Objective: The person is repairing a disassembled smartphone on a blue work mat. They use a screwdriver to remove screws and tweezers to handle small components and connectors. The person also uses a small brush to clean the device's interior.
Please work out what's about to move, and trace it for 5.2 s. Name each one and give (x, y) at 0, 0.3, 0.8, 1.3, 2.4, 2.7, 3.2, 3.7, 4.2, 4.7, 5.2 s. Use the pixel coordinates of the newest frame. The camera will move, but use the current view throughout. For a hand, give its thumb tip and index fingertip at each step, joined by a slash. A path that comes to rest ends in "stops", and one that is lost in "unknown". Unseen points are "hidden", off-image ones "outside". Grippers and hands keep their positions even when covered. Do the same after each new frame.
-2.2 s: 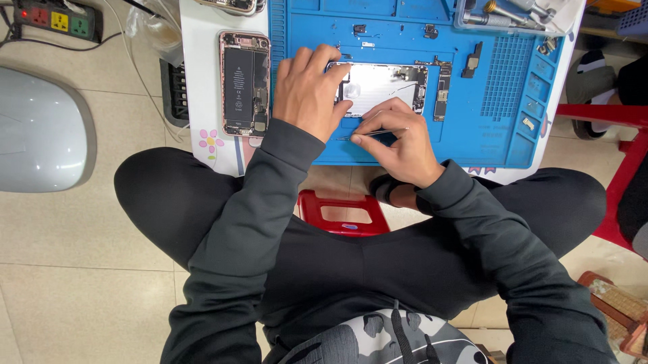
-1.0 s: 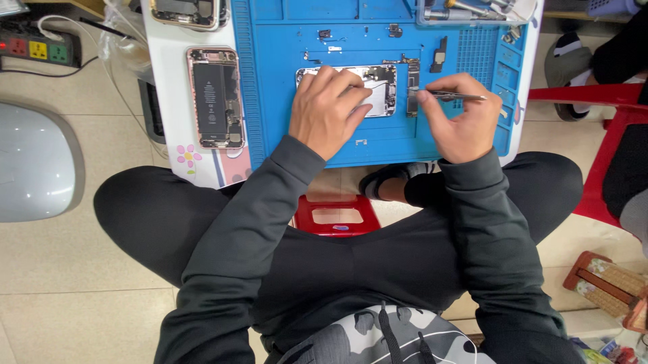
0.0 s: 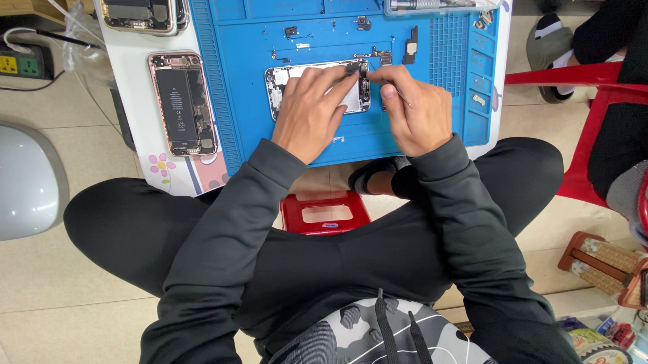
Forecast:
metal tweezers: (399, 92) (394, 100) (397, 108) (389, 117) (416, 99) (418, 86) (264, 7) (434, 31) (485, 56) (389, 122) (382, 115)
black flex cable assembly: (362, 74) (362, 75) (362, 75) (361, 74) (357, 58) (358, 36) outside outside stops
left hand: (341, 104)/(356, 74) (341, 106)/(352, 75) (342, 105)/(351, 75) (342, 104)/(349, 75) (354, 108)/(345, 61) (331, 89)/(318, 50) (324, 100)/(323, 72) (340, 111)/(345, 96) (342, 115)/(340, 94) (357, 109)/(360, 87) (361, 107)/(362, 90)
right hand: (386, 89)/(373, 77) (375, 93)/(374, 79) (365, 99)/(375, 84) (369, 96)/(370, 98) (369, 88)/(391, 81) (367, 71)/(391, 65) (223, 5)/outside (405, 1)/outside (472, 94)/(469, 54) (386, 119)/(383, 99) (380, 111)/(372, 93)

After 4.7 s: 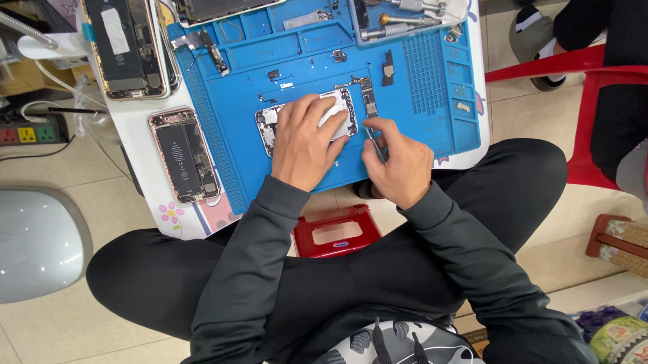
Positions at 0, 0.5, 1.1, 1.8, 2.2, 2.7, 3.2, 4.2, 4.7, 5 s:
right hand: (373, 141)/(366, 124) (367, 135)/(355, 119) stops

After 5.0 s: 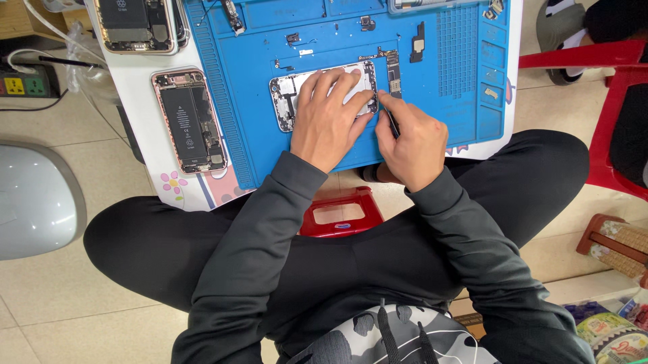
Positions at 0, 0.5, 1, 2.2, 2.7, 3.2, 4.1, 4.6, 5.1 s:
metal tweezers: (391, 118) (389, 116) (403, 100) (395, 63) (287, 7) (303, 2) (465, 49) stops
left hand: (369, 112)/(369, 93) (370, 112)/(369, 89) (369, 112)/(367, 88) (366, 116)/(361, 90) (364, 114)/(353, 94) (365, 117)/(355, 92) (351, 108)/(350, 97) (253, 116)/(273, 137) (249, 136)/(267, 125)
right hand: (387, 111)/(377, 96) (384, 113)/(388, 86) (395, 97)/(395, 88) (382, 61)/(386, 57) (281, 6)/outside (289, 6)/outside (460, 22)/(477, 17) outside/(583, 56) (605, 13)/(591, 30)

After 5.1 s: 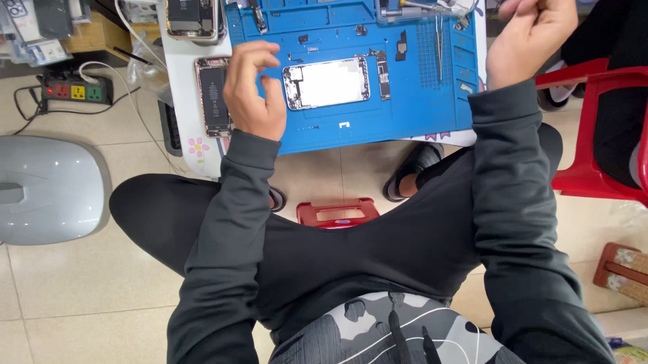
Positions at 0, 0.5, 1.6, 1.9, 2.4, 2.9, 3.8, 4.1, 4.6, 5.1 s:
left hand: (262, 79)/(276, 68) (338, 136)/(341, 144) (400, 143)/(387, 146) (397, 91)/(380, 98) (420, 106)/(416, 83) (373, 20)/(401, 46) outside/(372, 10) outside/(306, 11) outside/(302, 23) outside/(341, 4)
right hand: (530, 5)/(521, 16) (363, 91)/(355, 90) (362, 99)/(315, 85) (356, 116)/(306, 86) (364, 91)/(351, 112) (356, 69)/(354, 99) (311, 0)/outside outside outside/(247, 70) outside/(309, 70)

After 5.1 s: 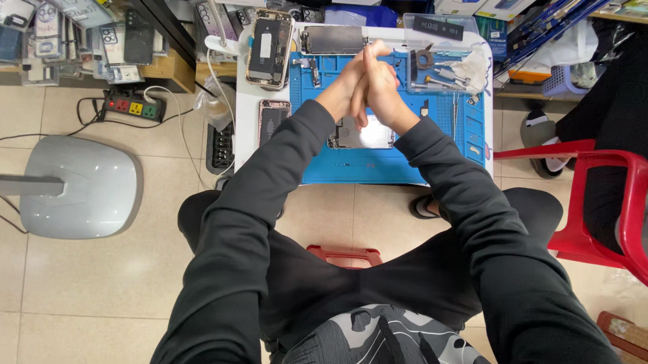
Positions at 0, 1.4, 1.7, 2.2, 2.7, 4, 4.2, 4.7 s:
silver precision screwdriver: hidden hidden hidden hidden (484, 71) (414, 106) (411, 115) (394, 121)
left hand: (387, 47)/(389, 77) (424, 154)/(416, 167) (427, 138)/(424, 93) (356, 143)/(358, 123) (354, 145)/(361, 122) (354, 140)/(373, 113) (351, 128)/(379, 107) (360, 120)/(367, 113)
right hand: (366, 50)/(362, 118) (452, 119)/(392, 127) (437, 91)/(421, 103) (442, 76)/(450, 72) (464, 66)/(473, 65) (411, 100)/(412, 103) (403, 113)/(407, 113) (390, 117)/(395, 118)

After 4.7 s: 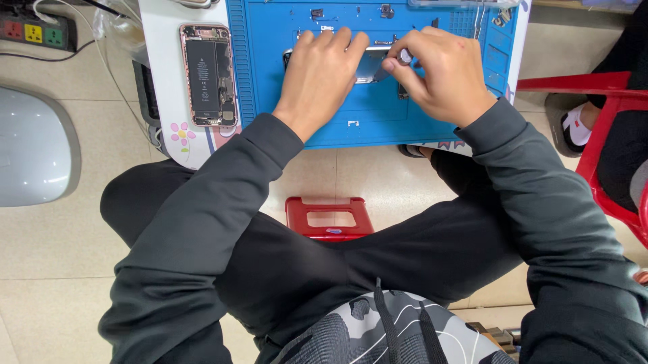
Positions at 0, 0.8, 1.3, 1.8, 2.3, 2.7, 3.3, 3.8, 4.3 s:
silver precision screwdriver: (393, 64) (393, 58) (395, 56) (394, 55) (394, 53) (384, 47) hidden hidden hidden
right hand: (387, 59)/(395, 59) (384, 58)/(390, 54) (385, 57)/(392, 53) (383, 56)/(392, 53) (381, 53)/(390, 52) (381, 46)/(383, 43) (376, 37)/(365, 28) (389, 35)/(373, 27) (382, 36)/(378, 34)

